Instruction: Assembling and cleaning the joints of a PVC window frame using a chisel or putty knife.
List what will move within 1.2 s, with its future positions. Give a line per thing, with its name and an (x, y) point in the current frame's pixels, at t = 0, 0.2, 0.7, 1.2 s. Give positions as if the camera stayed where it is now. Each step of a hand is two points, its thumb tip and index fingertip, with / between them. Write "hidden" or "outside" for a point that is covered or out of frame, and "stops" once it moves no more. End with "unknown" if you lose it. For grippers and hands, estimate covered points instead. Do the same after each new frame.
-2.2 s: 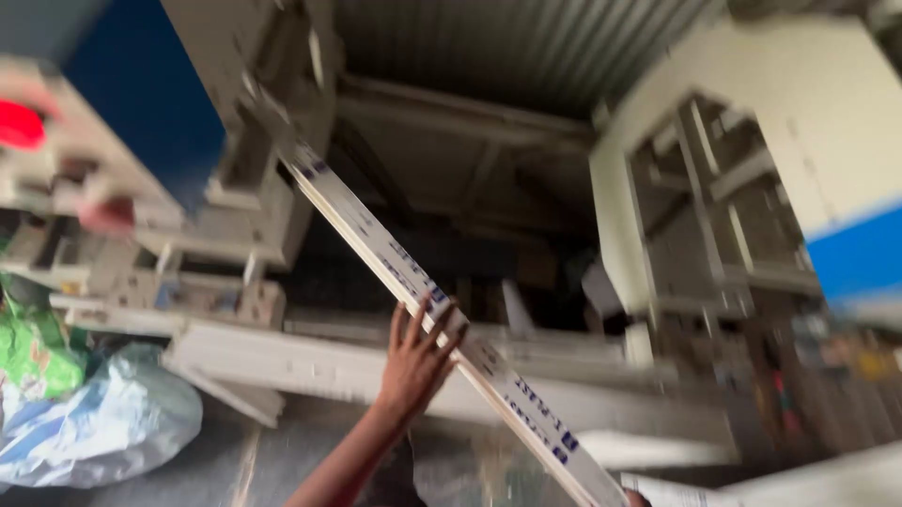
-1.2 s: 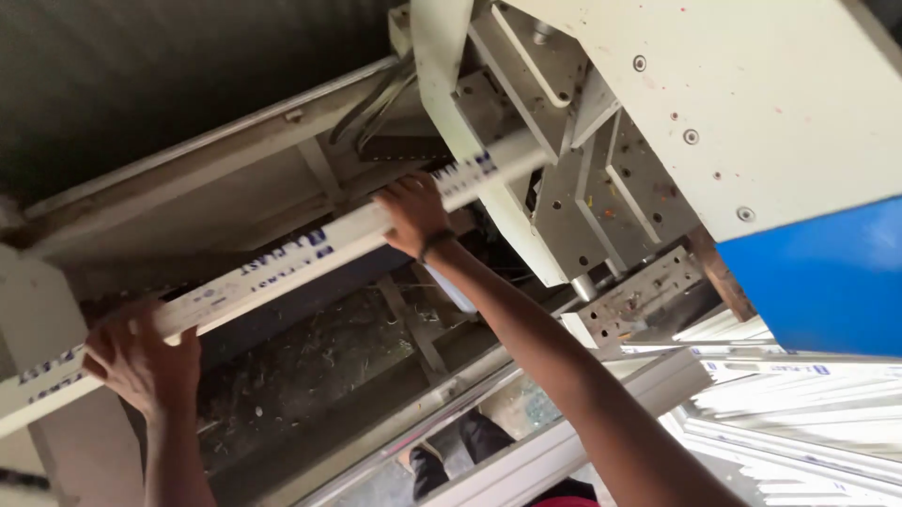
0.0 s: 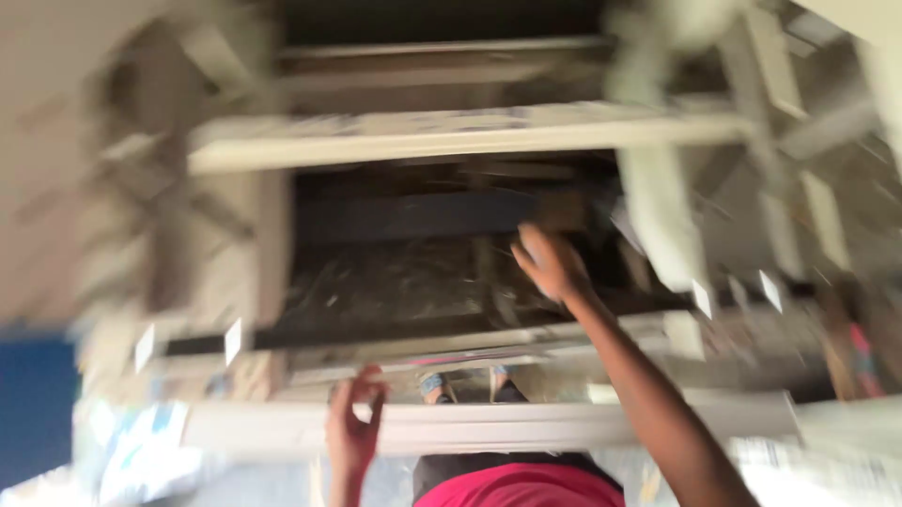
left hand: (380, 394)/(373, 382) (215, 430)/(211, 421) outside outside
right hand: (518, 252)/(529, 231) (498, 379)/(496, 358) (513, 407)/(517, 386) (512, 434)/(519, 397)

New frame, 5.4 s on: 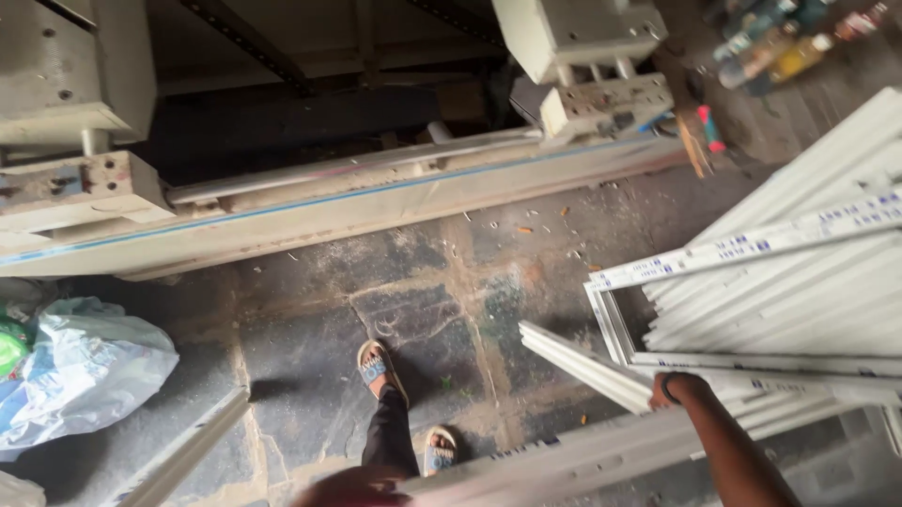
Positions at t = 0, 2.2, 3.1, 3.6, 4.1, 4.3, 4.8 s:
three-sided white PVC window frame: (564, 465) outside outside outside outside outside (472, 485)
right hand: (653, 408)/(666, 403) outside/(621, 498) (752, 348)/(763, 340) (754, 306)/(763, 299) (740, 209)/(763, 211) (724, 189)/(741, 191) (701, 187)/(716, 188)

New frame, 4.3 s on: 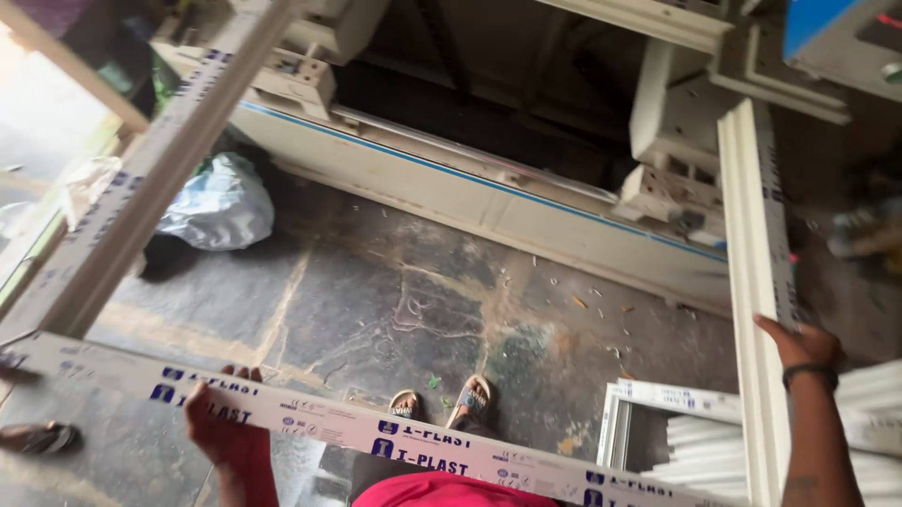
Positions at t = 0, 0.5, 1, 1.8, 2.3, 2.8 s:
three-sided white PVC window frame: (402, 444) (386, 389) (391, 345) (381, 292) (357, 324) (378, 305)
left hand: (195, 389)/(217, 369) (199, 325)/(222, 314) (221, 283)/(250, 276) (223, 250)/(237, 232) (177, 280)/(206, 259) (205, 275)/(243, 249)
right hand: (753, 319)/(774, 336) (733, 309)/(752, 321) (591, 407)/(596, 390) (529, 350)/(559, 327) (522, 385)/(556, 363) (538, 357)/(568, 334)

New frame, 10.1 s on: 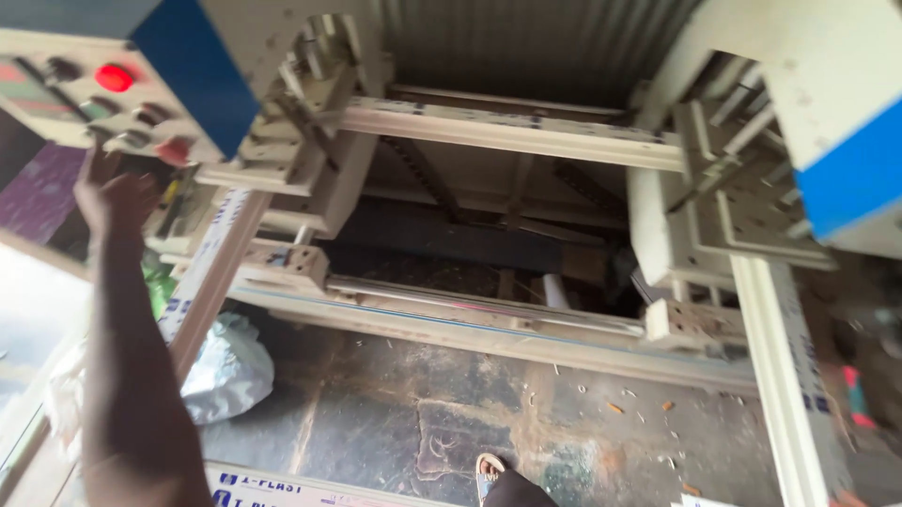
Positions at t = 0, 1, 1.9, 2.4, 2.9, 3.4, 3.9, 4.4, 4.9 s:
three-sided white PVC window frame: hidden (456, 504) outside outside outside outside outside (437, 482) (437, 482)
chisel with red and dark handle: (855, 394) (855, 394) (855, 394) (855, 394) (855, 394) (865, 379) (836, 366) (854, 387) outside

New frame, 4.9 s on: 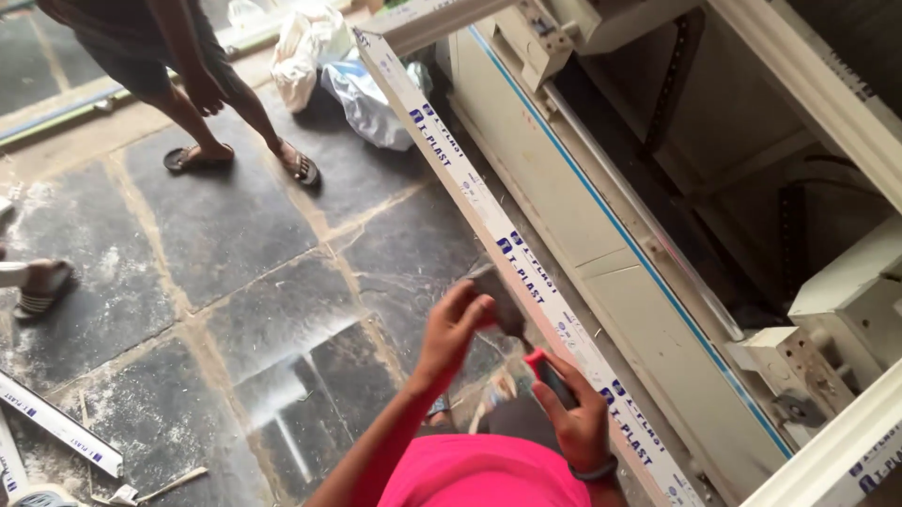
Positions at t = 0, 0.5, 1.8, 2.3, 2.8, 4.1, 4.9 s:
chisel with red and dark handle: (533, 355) (481, 256) (454, 63) (454, 70) (381, 32) (544, 228) outside
left hand: (485, 300)/(490, 283) (408, 192)/(424, 205) (397, 47)/(382, 61) (395, 45)/(383, 61) (363, 76)/(382, 94) (464, 3)/outside (615, 413)/(639, 417)
right hand: (542, 384)/(552, 354) (496, 276)/(497, 253) (467, 55)/(457, 45) (466, 59)/(457, 51) (405, 23)/(391, 12) (540, 243)/(558, 240) outside

